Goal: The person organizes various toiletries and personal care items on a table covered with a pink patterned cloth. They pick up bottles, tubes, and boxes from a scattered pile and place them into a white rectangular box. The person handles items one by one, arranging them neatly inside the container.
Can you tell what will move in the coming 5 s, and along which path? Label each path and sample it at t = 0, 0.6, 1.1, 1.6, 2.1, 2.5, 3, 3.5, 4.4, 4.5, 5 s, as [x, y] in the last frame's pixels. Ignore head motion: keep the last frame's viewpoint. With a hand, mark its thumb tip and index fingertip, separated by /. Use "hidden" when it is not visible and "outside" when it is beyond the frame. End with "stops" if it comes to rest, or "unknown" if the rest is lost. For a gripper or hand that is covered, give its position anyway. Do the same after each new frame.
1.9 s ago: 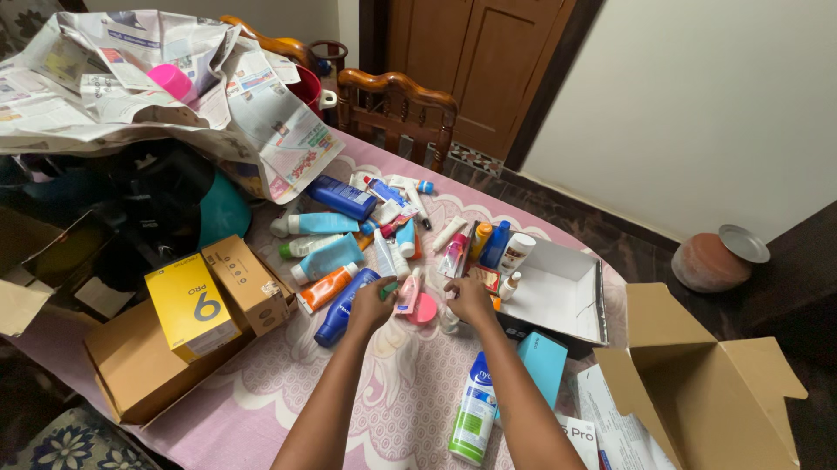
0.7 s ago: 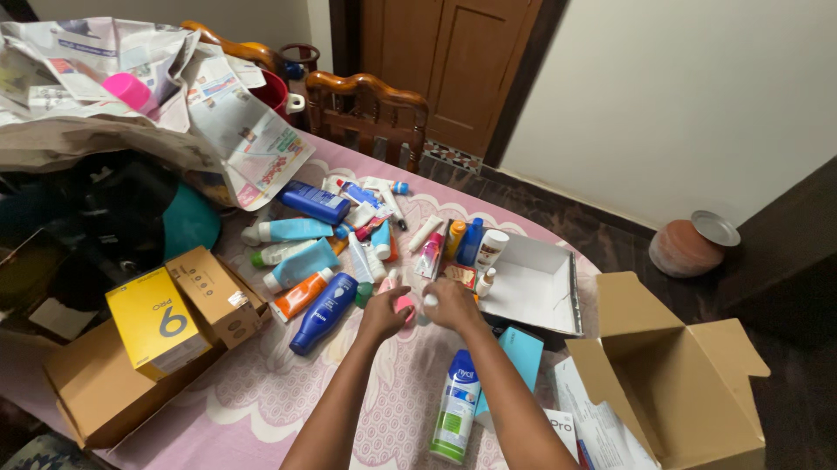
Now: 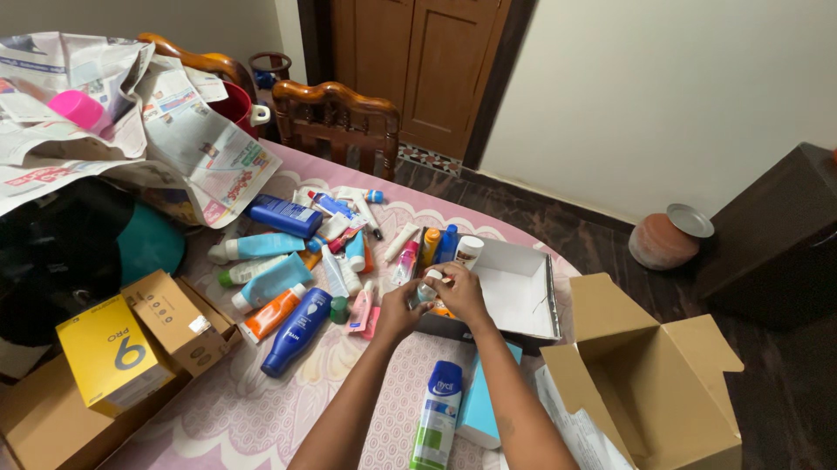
small clear bottle with white cap: [426, 289] [455, 271] [494, 273] [483, 277] [480, 275] [475, 278] [472, 277] stops
left hand: [431, 306]/[422, 281] [449, 290]/[446, 262] [420, 286]/[417, 262] [417, 299]/[415, 260] [413, 294]/[414, 261] [413, 295]/[415, 258] [413, 294]/[414, 260] [417, 293]/[415, 260] [415, 291]/[414, 260] [414, 294]/[414, 263] [413, 290]/[407, 264]
right hand: [427, 279]/[429, 270] [443, 277]/[454, 261] [480, 275]/[495, 268] [473, 284]/[485, 270] [472, 283]/[481, 268] [471, 282]/[478, 272] [473, 285]/[478, 271] [476, 292]/[473, 277] [479, 295]/[473, 280] [480, 294]/[476, 276] [482, 287]/[479, 266]

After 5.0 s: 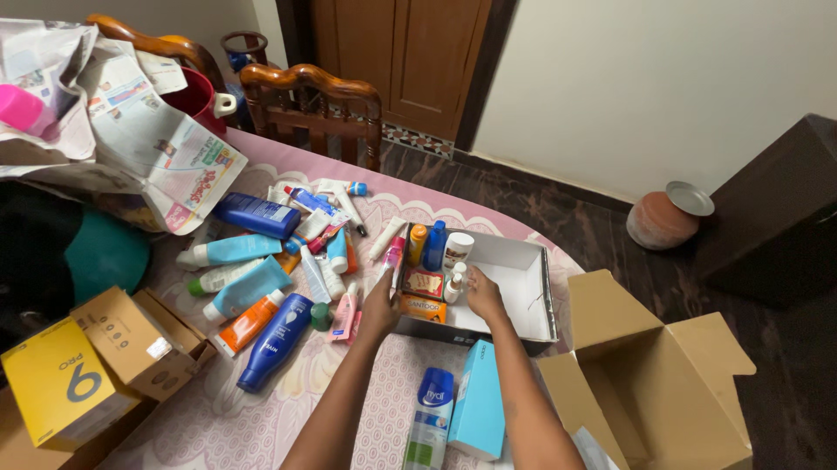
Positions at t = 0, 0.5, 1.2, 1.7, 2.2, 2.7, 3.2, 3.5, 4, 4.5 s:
left hand: [397, 294]/[390, 265] [363, 288]/[352, 261] [250, 289]/[242, 263] [222, 280]/[213, 256] [245, 278]/[238, 258] [272, 276]/[267, 262] [277, 274]/[276, 262] [279, 277]/[277, 264] [278, 281]/[277, 269] [275, 283]/[275, 272]
right hand: [473, 285]/[469, 263] [447, 279]/[443, 253] [362, 275]/[360, 243] [316, 273]/[315, 240] [318, 273]/[313, 244] [326, 277]/[321, 255] [325, 282]/[327, 265] [324, 293]/[329, 273] [319, 291]/[332, 273] [326, 287]/[346, 269]

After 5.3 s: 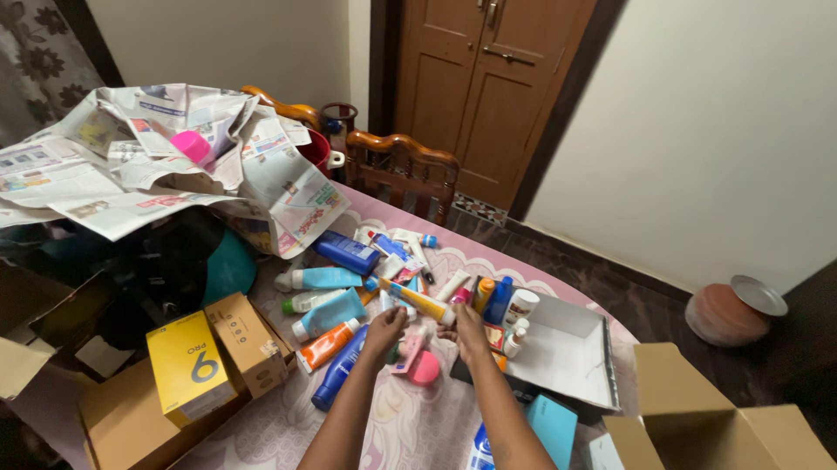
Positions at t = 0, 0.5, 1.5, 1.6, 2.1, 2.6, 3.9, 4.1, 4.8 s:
yellow and white tube: [421, 302] [442, 295] [557, 309] [558, 310] [550, 315] [546, 314] stops
left hand: [405, 309]/[407, 308] [448, 304]/[437, 293] [483, 314]/[477, 298] [484, 314]/[476, 299] [481, 316]/[473, 299] stops
right hand: [460, 300]/[446, 306] [470, 318]/[464, 311] [550, 314]/[563, 313] [550, 317]/[562, 316] [546, 321]/[554, 318] [548, 320]/[551, 312] [544, 325]/[549, 314] stops

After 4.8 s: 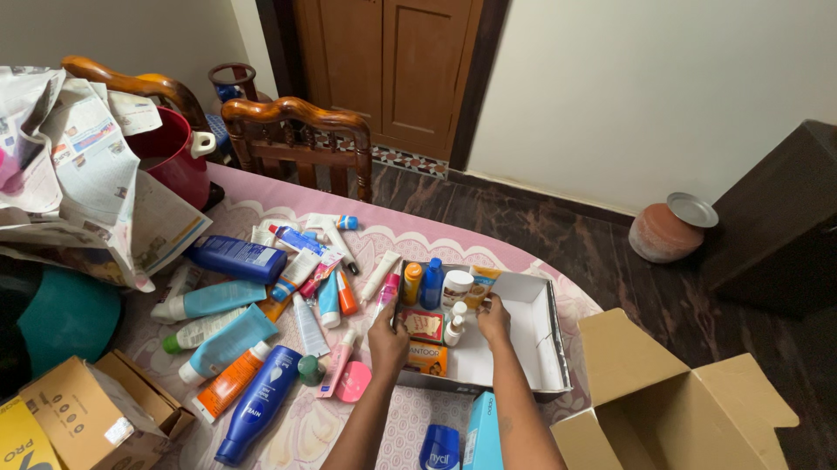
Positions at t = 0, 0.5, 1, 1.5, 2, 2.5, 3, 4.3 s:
left hand: [398, 316]/[394, 295] [396, 321]/[390, 301] [371, 320]/[363, 303] [286, 340]/[279, 320] [201, 379]/[191, 360] [203, 391]/[194, 371] [224, 389]/[219, 372] [235, 433]/[231, 412]
right hand: [480, 307]/[485, 293] [486, 311]/[489, 293] [478, 304]/[485, 282] [411, 308]/[415, 287] [331, 340]/[329, 318] [319, 351]/[319, 332] [333, 350]/[332, 329] [354, 377]/[350, 356]

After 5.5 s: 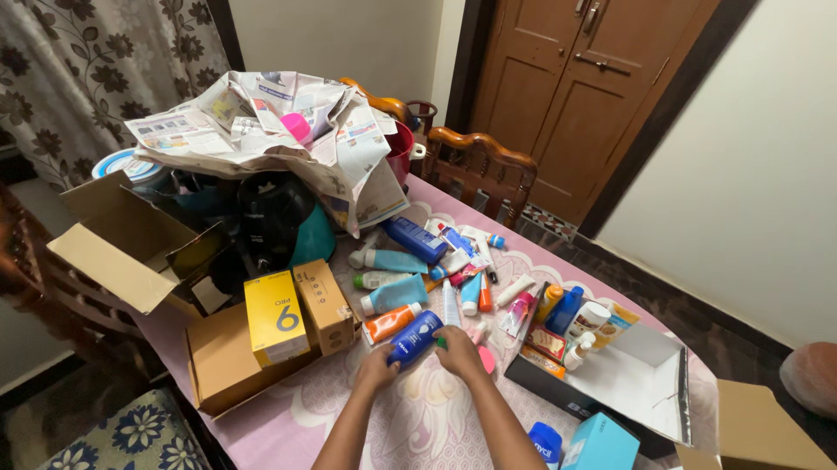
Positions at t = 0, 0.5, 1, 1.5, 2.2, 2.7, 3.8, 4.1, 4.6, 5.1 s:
tapered dark blue Nivea lotion bottle: [413, 339] [415, 335] [420, 330] [424, 328] [427, 324] [428, 323] [428, 323] [429, 322] [434, 320] [421, 331]
white spray bottle with orange cap: [485, 291] [485, 291] [485, 291] [485, 291] [485, 291] [485, 285] [486, 285] [490, 282] [503, 300] [528, 301]
left hand: [397, 365]/[391, 346] [385, 366]/[398, 338] [397, 351]/[403, 339] [396, 348]/[401, 333] [397, 344]/[402, 330] [401, 341]/[402, 332] [401, 339]/[403, 331] [402, 336]/[404, 331] [417, 341]/[416, 326] [516, 331]/[510, 310]
right hand: [437, 350]/[436, 336] [420, 361]/[416, 330] [427, 356]/[422, 327] [443, 344]/[439, 328] [466, 313]/[470, 303] [481, 316]/[485, 294] [484, 316]/[485, 300] [484, 303]/[487, 292] [511, 283]/[509, 273] [540, 289]/[545, 271]

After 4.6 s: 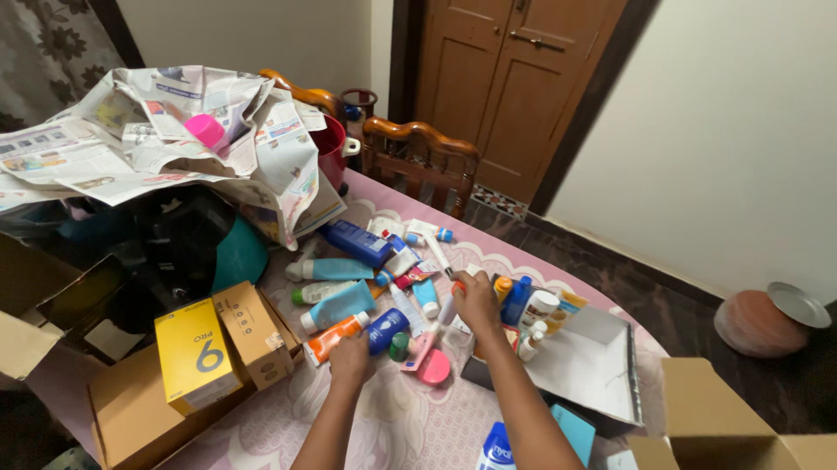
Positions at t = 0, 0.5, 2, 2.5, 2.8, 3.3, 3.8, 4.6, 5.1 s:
tapered dark blue Nivea lotion bottle: [385, 332] [372, 345] stops
white spray bottle with orange cap: [451, 305] [476, 307] [576, 322] [575, 330] [568, 328] stops
left hand: [367, 357]/[364, 342] [466, 339]/[458, 316] [498, 334]/[497, 313] [480, 339]/[485, 313] stops
right hand: [457, 287]/[454, 276] [483, 295]/[487, 274] [560, 326]/[581, 319] [561, 335]/[578, 329] [554, 334]/[570, 326] [551, 333]/[566, 322] [550, 342]/[564, 331] [550, 343]/[563, 335] [549, 344]/[560, 336]

